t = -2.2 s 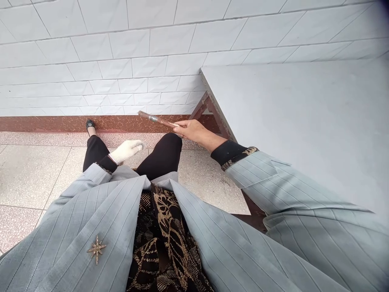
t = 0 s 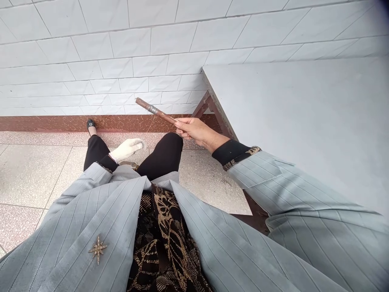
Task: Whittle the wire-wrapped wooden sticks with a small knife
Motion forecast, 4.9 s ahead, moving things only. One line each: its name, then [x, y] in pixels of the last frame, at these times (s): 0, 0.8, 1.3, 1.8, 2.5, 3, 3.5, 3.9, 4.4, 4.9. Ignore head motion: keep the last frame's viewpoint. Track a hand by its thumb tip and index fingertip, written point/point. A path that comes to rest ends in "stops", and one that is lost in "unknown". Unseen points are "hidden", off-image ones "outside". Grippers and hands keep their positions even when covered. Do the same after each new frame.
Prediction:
wire-wrapped wooden stick: [161, 114] [157, 155] [161, 117] [161, 146] [162, 116] [161, 143] [153, 125] [162, 118] [160, 151] [152, 133]
left hand: [144, 145]/[144, 150] [140, 139]/[141, 142] [144, 146]/[144, 150] [138, 142]/[140, 145] [144, 148]/[145, 152] [139, 142]/[141, 145] [145, 146]/[146, 150] [142, 146]/[143, 151] [138, 142]/[140, 145] [145, 148]/[146, 152]
right hand: [171, 123]/[170, 125] [173, 155]/[165, 154] [171, 127]/[168, 125] [174, 148]/[170, 148] [172, 126]/[169, 125] [174, 145]/[168, 145] [169, 137]/[161, 134] [171, 128]/[169, 125] [174, 152]/[172, 153] [167, 140]/[160, 139]

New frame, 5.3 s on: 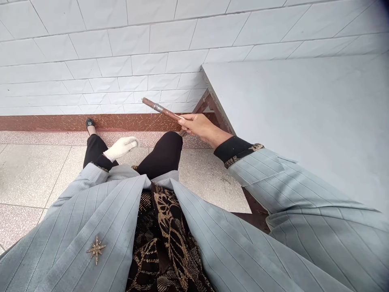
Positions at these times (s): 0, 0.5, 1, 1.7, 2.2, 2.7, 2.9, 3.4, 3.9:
wire-wrapped wooden stick: [166, 112] [157, 151] [148, 138] [160, 145] [155, 115] [162, 130] [159, 145] [151, 128] [161, 128]
coil of thin metal wire: [134, 144] [129, 130] [132, 136] [136, 143] [136, 143] [132, 138] [130, 134] [133, 139] [136, 143]
left hand: [137, 143]/[138, 147] [127, 130]/[132, 132] unknown
right hand: [174, 121]/[173, 122] [171, 151]/[163, 150] [166, 144]/[157, 139] [172, 147]/[168, 147] [169, 129]/[163, 127] [174, 136]/[171, 135] [172, 147]/[168, 147] [167, 138]/[159, 135] [173, 134]/[170, 133]

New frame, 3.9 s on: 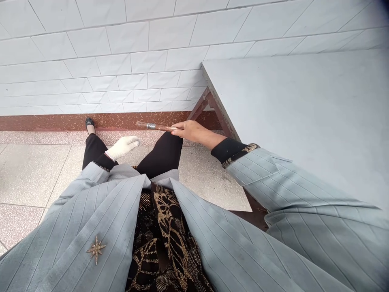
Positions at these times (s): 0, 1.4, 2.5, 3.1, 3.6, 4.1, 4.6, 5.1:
wire-wrapped wooden stick: [160, 127] [159, 105] [163, 101] [164, 100] [162, 102] [164, 101] [163, 138] [157, 116]
coil of thin metal wire: [136, 143] [137, 143] [137, 143] [132, 138] [134, 142] [134, 140] [137, 134] [143, 135]
left hand: [138, 143]/[138, 147] [136, 140]/[141, 141] [142, 144]/[140, 145] [135, 136]/[133, 141] [138, 139]/[140, 141] [139, 140]/[139, 140] [137, 134]/[140, 135] [146, 134]/[149, 138]
right hand: [172, 133]/[169, 132] [170, 119]/[169, 120] [172, 116]/[174, 119] [173, 116]/[176, 119] [172, 116]/[176, 118] [173, 116]/[176, 118] [176, 141]/[174, 140] [175, 134]/[172, 135]

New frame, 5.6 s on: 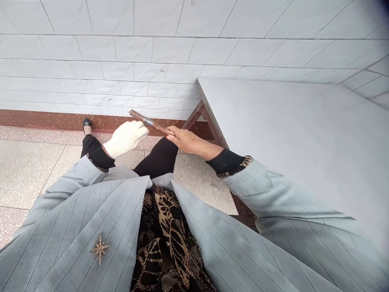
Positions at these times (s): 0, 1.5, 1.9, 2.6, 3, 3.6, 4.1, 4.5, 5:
wire-wrapped wooden stick: [157, 127] [165, 127] [170, 123] [166, 129] [167, 128] [168, 135] [166, 129] [163, 132] [169, 133]
coil of thin metal wire: [145, 132] [152, 138] [152, 132] [152, 137] [151, 136] [155, 138] [152, 137] [150, 143] [155, 135]
left hand: [144, 134]/[144, 136] [153, 139]/[154, 141] [150, 137]/[153, 130] [153, 136]/[155, 140] [154, 139]/[157, 138] [156, 137]/[156, 135] [153, 138]/[156, 139] [155, 137]/[155, 143] [155, 134]/[155, 133]
right hand: [168, 137]/[165, 135] [156, 138]/[160, 135] [157, 134]/[161, 130] [160, 138]/[161, 138] stops

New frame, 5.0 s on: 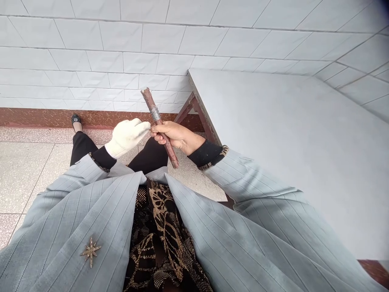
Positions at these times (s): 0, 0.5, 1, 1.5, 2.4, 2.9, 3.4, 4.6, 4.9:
wire-wrapped wooden stick: [160, 127] [157, 122] [160, 125] [160, 127] [160, 122] [164, 122] [166, 116] [163, 136] [156, 140]
coil of thin metal wire: [147, 130] [144, 129] [146, 129] [147, 131] [146, 130] [145, 131] [139, 134] [139, 131] [132, 127]
left hand: [146, 129]/[147, 128] [146, 130]/[147, 132] [144, 130]/[147, 126] [146, 130]/[145, 132] [148, 130]/[148, 128] [146, 131]/[145, 134] [142, 130]/[141, 132] [140, 132]/[140, 136] [135, 129]/[135, 131]
right hand: [149, 133]/[155, 130] [150, 131]/[152, 130] [148, 131]/[154, 128] [147, 132]/[153, 129] [150, 129]/[154, 128] [152, 124]/[157, 124] [158, 105]/[158, 112] [159, 141]/[157, 137] [152, 146]/[149, 143]

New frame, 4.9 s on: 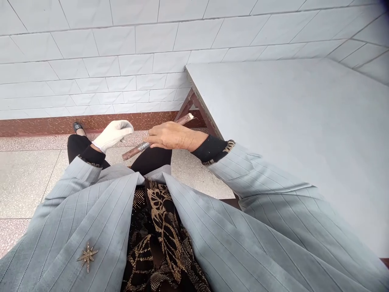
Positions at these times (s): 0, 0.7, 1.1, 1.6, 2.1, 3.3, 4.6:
wire-wrapped wooden stick: [154, 140] [155, 136] [149, 139] [155, 122] [147, 143] [147, 150] [149, 133]
coil of thin metal wire: [129, 130] [138, 141] [134, 132] [139, 154] [128, 121] [132, 123] [133, 142]
left hand: [132, 131]/[132, 133] [139, 142]/[139, 146] [136, 135]/[136, 137] [141, 152]/[142, 156] [128, 123]/[131, 126] [131, 124]/[133, 126] [137, 139]/[137, 142]
right hand: [150, 146]/[147, 144] [157, 141]/[155, 137] [152, 143]/[145, 140] [162, 128]/[157, 120] [153, 144]/[145, 139] [153, 151]/[146, 148] [155, 136]/[148, 132]

